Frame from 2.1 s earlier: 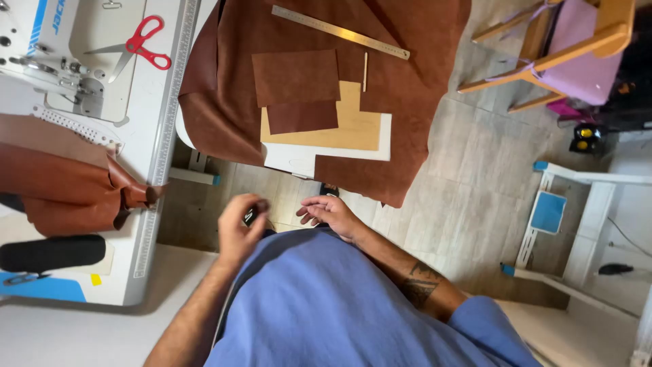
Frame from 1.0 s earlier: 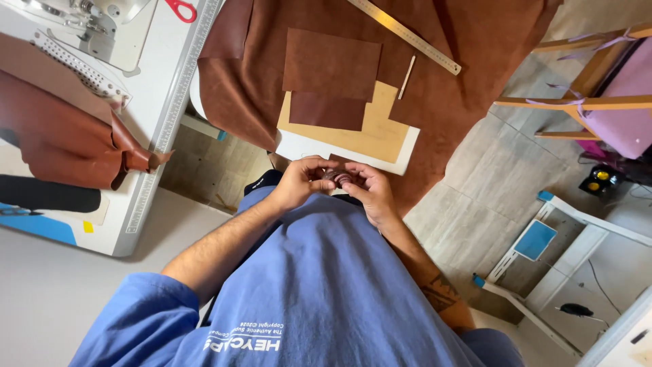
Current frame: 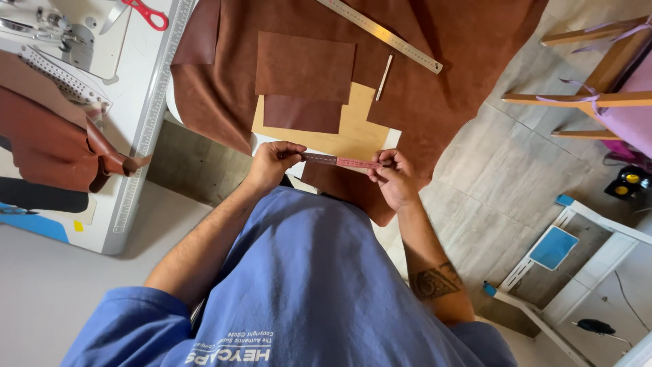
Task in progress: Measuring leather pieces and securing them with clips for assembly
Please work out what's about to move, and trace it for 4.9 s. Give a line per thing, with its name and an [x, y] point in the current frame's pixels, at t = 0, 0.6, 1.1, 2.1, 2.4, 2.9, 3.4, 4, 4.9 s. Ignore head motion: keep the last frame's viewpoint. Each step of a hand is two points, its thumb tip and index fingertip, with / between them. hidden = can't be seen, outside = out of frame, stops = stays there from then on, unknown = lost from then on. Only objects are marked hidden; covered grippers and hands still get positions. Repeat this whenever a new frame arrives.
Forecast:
pink and dark measuring tape: [339, 161] [349, 146] [308, 130] [304, 129] [305, 129] [309, 131] [302, 132] [304, 125] [293, 107]
left hand: [302, 158]/[304, 150] [317, 142]/[316, 136] [269, 109]/[262, 105] [261, 102]/[262, 103] [261, 102]/[262, 104] [290, 131]/[275, 104] [280, 134]/[272, 113] [269, 129]/[271, 121] [258, 102]/[251, 97]
right hand: [377, 169]/[382, 157] [381, 153]/[379, 147] [341, 133]/[338, 129] [336, 138]/[332, 137] [336, 139]/[331, 137] [335, 137]/[332, 135] [331, 136]/[324, 134] [337, 124]/[328, 121] [326, 111]/[320, 110]

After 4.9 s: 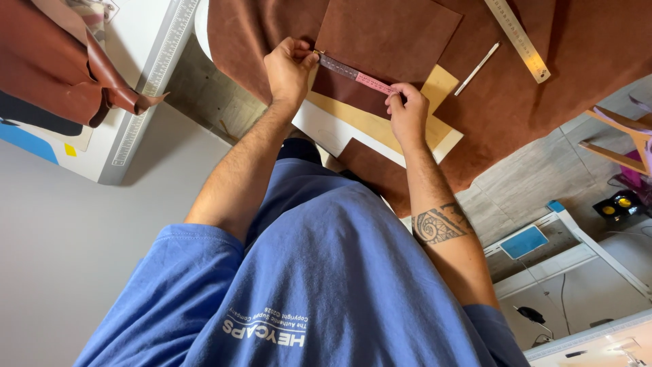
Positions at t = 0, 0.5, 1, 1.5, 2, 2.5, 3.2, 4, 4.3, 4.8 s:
pink and dark measuring tape: [358, 76] [358, 74] [358, 74] [358, 75] [375, 110] [447, 113] [452, 110] [458, 122] [447, 144] [448, 176]
left hand: [315, 57]/[310, 49] [312, 55]/[309, 50] [313, 56]/[309, 49] [312, 57]/[308, 51] [338, 82]/[335, 74] [399, 106]/[401, 98] [398, 127]/[407, 110] [396, 127]/[407, 102] [395, 136]/[396, 123] [398, 172]/[425, 142]
right hand: [396, 93]/[388, 90] [397, 92]/[389, 88] [396, 91]/[390, 87] [396, 92]/[389, 89] [406, 131]/[399, 126] [482, 132]/[476, 123] [485, 125]/[479, 119] [489, 146]/[483, 143] [467, 171]/[462, 165] [449, 184]/[450, 182]

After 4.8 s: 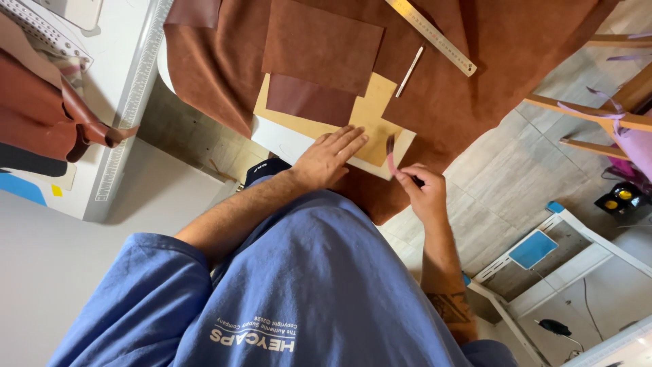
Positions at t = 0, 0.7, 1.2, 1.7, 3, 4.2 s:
pink and dark measuring tape: [393, 165] [382, 174] [377, 153] [380, 137] [262, 40] [255, 36]
left hand: [350, 170]/[366, 137] [345, 179]/[341, 174] [327, 134]/[324, 134] [295, 104]/[295, 106] [255, 57]/[253, 57] [250, 63]/[249, 63]
right hand: [395, 172]/[396, 171] [401, 179]/[397, 178] [416, 162]/[418, 165] [434, 160]/[440, 157] [271, 26]/[262, 25] [258, 17]/[251, 17]

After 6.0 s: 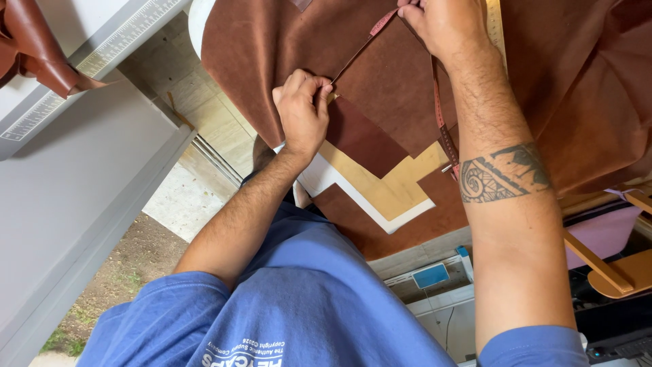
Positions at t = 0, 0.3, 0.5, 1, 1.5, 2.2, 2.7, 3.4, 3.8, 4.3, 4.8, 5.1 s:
pink and dark measuring tape: [385, 21] [385, 21] [385, 21] [383, 19] [391, 27] [368, 32] [360, 45] [358, 49] [357, 52] [370, 36] [478, 174] [454, 257]
large brown leather rectangle: [392, 87] [392, 87] [392, 87] [392, 87] [392, 87] [392, 87] [392, 87] [392, 87] [392, 87] [392, 87] [408, 96] [427, 110]
left hand: [328, 83]/[328, 89] [330, 83]/[330, 90] [330, 85]/[330, 90] [335, 87]/[333, 89] [335, 88]/[334, 90] [330, 87]/[331, 89] [336, 89]/[330, 83] [335, 89]/[331, 77] [335, 89]/[331, 84] [336, 88]/[333, 85] [336, 88]/[332, 83] [377, 87]/[374, 83]

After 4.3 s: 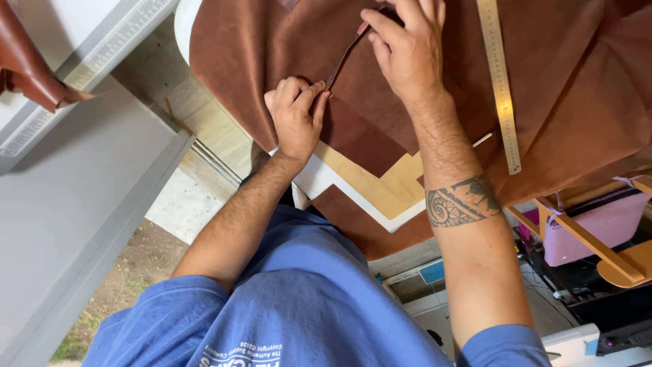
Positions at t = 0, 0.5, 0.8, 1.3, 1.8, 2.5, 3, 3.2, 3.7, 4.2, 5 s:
pink and dark measuring tape: [359, 34] [476, 170] [454, 255] [437, 284] [416, 260] [441, 299] outside outside outside outside outside
large brown leather rectangle: [371, 90] [415, 104] [438, 127] [451, 145] [393, 151] [393, 151] [450, 224] [513, 349] outside outside outside
left hand: [326, 88]/[324, 85] [328, 88]/[323, 83] [368, 85]/[364, 82] [410, 207]/[417, 204] [390, 260]/[394, 241] [362, 113]/[358, 96] [443, 216]/[456, 210] [515, 356]/[567, 358] outside outside outside
right hand: [371, 34]/[364, 16] [522, 176]/[525, 176] [504, 292]/[510, 296] [457, 310]/[460, 316] [379, 304]/[392, 288] [434, 326]/[435, 314] outside outside outside outside outside

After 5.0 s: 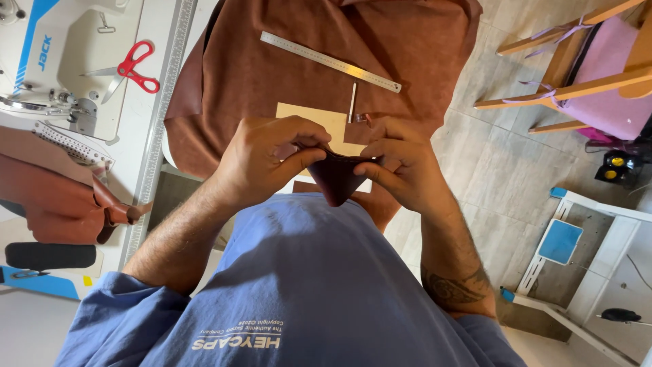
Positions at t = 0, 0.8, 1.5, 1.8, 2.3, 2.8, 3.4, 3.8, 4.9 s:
pink and dark measuring tape: [348, 158] [343, 155] [349, 152] [344, 156] [347, 160] [327, 170] [426, 236] outside outside
large brown leather rectangle: [338, 175] [331, 163] [325, 158] [321, 160] [323, 160] [308, 175] [389, 232] outside outside
left hand: [325, 148]/[329, 140] [299, 144]/[305, 140] [287, 140]/[286, 139] [281, 142]/[275, 134] [283, 143]/[276, 120] [265, 162]/[280, 158] [393, 214]/[412, 211] outside outside
right hand: [350, 163]/[355, 152] [370, 160]/[380, 162] [374, 158]/[388, 154] [374, 163]/[389, 155] [381, 167]/[397, 158] [354, 189]/[350, 180] [430, 245]/[430, 238] outside outside

